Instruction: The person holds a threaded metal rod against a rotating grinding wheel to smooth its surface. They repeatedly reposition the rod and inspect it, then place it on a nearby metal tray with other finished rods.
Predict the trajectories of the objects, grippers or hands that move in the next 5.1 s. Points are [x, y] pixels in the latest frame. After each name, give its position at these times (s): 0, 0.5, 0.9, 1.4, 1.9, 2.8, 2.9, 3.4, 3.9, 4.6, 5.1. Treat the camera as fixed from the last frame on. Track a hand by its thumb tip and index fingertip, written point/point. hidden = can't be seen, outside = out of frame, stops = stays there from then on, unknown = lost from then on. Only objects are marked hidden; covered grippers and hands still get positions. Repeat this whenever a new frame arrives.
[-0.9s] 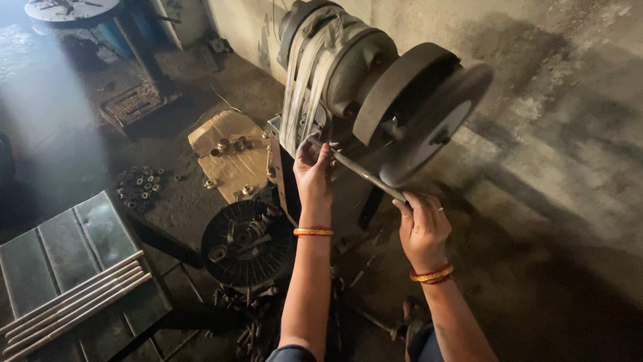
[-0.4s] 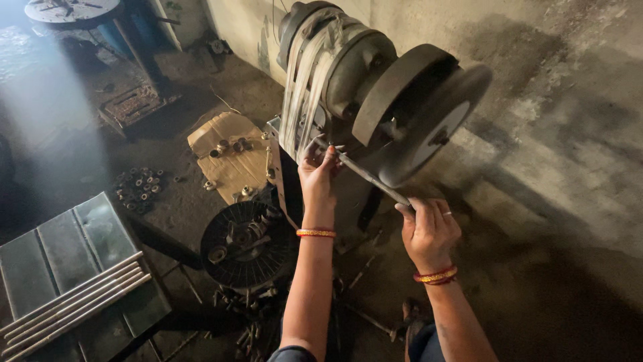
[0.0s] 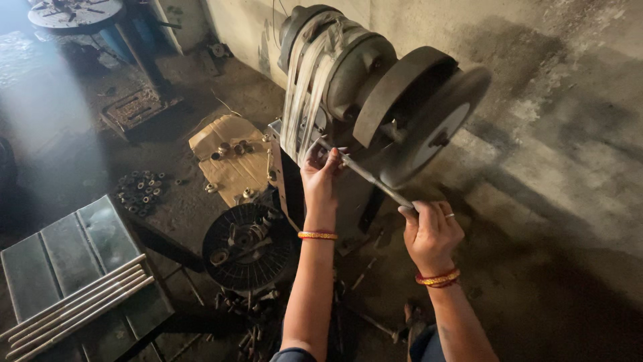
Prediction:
left hand: [334, 151]/[329, 143] [332, 148]/[332, 146] [336, 151]/[336, 151] [338, 148]/[337, 148] [342, 150]/[340, 150] [342, 150]/[343, 146] [341, 149]/[343, 141] [345, 150]/[345, 143] [347, 153]/[345, 146] [336, 150]/[334, 148] [337, 151]/[334, 148]
right hand: [399, 203]/[416, 203] [402, 200]/[412, 201] [412, 207]/[418, 203] [405, 207]/[417, 205] [407, 203]/[420, 213] [412, 203]/[420, 220] [408, 206]/[420, 213] [411, 204]/[418, 220] [424, 199]/[429, 231] [406, 204]/[414, 204] [408, 196]/[412, 211]

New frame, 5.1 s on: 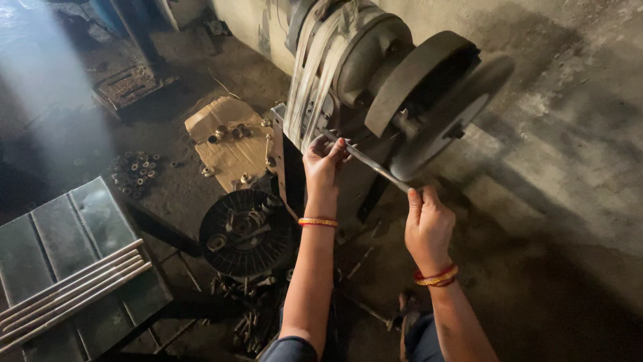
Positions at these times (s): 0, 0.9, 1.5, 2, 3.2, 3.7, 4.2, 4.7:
left hand: [341, 139]/[338, 136] [340, 139]/[338, 128] [344, 141]/[340, 134] [342, 139]/[338, 133] [346, 142]/[344, 122] [349, 143]/[348, 128] [341, 144]/[339, 137] [341, 142]/[337, 133]
right hand: [412, 188]/[415, 203] [409, 191]/[414, 198] [416, 196]/[420, 205] [409, 192]/[415, 207] [411, 199]/[417, 212] [420, 200]/[413, 227] [413, 202]/[424, 196] [409, 195]/[418, 194]

